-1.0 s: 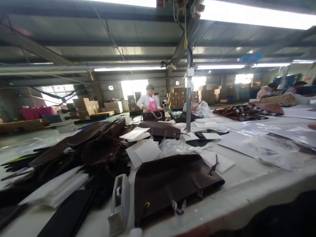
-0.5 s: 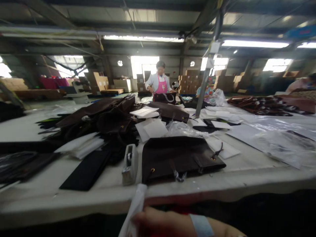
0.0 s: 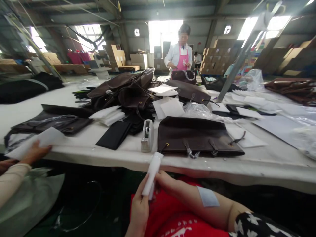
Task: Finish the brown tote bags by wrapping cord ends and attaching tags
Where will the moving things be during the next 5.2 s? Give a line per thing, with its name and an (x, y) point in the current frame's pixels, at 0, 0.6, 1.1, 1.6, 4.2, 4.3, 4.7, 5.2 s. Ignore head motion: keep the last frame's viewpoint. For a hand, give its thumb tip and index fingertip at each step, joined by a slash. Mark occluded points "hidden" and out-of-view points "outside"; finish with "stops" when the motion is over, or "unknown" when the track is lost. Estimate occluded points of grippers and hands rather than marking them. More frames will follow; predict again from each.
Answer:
white foam wrap: (152, 175) (161, 170) (163, 172) (163, 169) (169, 161) (164, 172) (164, 172) (168, 171)
right hand: (149, 175)/(150, 182) (159, 170)/(160, 176) (162, 165)/(161, 177) (161, 171)/(161, 175) (157, 184)/(157, 187) (166, 186)/(166, 190) (172, 188)/(173, 192) (165, 190)/(163, 194)

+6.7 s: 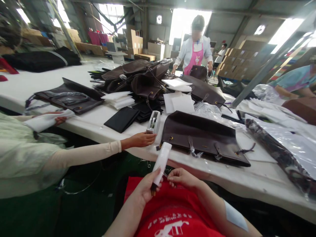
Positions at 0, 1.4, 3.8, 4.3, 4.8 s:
dark brown tote bag: (202, 138) (202, 138) (208, 131) (202, 132) (196, 132)
left hand: (162, 167)/(162, 175) (167, 172)/(166, 172) (205, 130)/(198, 130) unknown

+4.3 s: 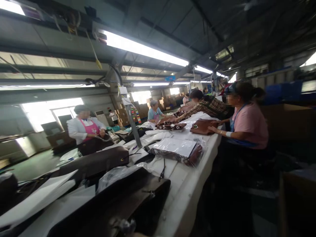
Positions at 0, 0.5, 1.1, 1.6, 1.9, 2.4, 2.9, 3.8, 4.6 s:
brown drawstring cord with gold tips: (162, 170) (162, 170) (162, 170) (165, 184) (167, 190) (172, 204) outside outside outside

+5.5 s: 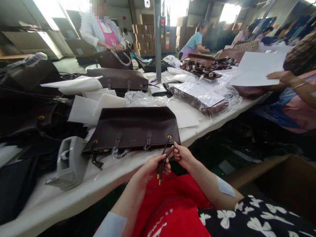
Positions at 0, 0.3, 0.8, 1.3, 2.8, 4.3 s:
brown drawstring cord with gold tips: (163, 161) (162, 160) (160, 167) (160, 169) (156, 161) (164, 175)
left hand: (165, 155)/(168, 162) (164, 156)/(166, 162) (164, 157)/(166, 165) (163, 163)/(164, 173) (153, 160)/(158, 171) (159, 195)/(157, 204)
right hand: (173, 143)/(173, 149) (176, 141)/(176, 148) (165, 152)/(157, 145) (161, 150)/(156, 141) (171, 152)/(164, 137) (178, 133)/(176, 132)

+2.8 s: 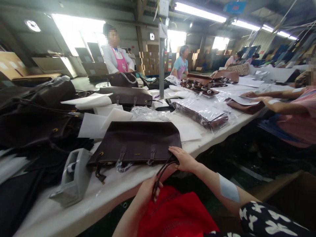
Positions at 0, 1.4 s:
brown drawstring cord with gold tips: (161, 174) (168, 190)
left hand: (158, 174)/(162, 186) (164, 212)/(162, 225)
right hand: (175, 166)/(168, 150) (182, 146)/(179, 145)

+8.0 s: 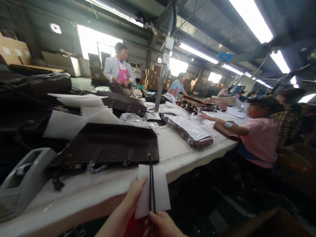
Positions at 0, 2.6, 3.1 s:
brown drawstring cord with gold tips: (152, 188) (108, 207) hidden
white foam sheet: (153, 191) (129, 184) (136, 179)
right hand: (149, 210)/(144, 226) (141, 175)/(140, 176) (144, 174)/(141, 171)

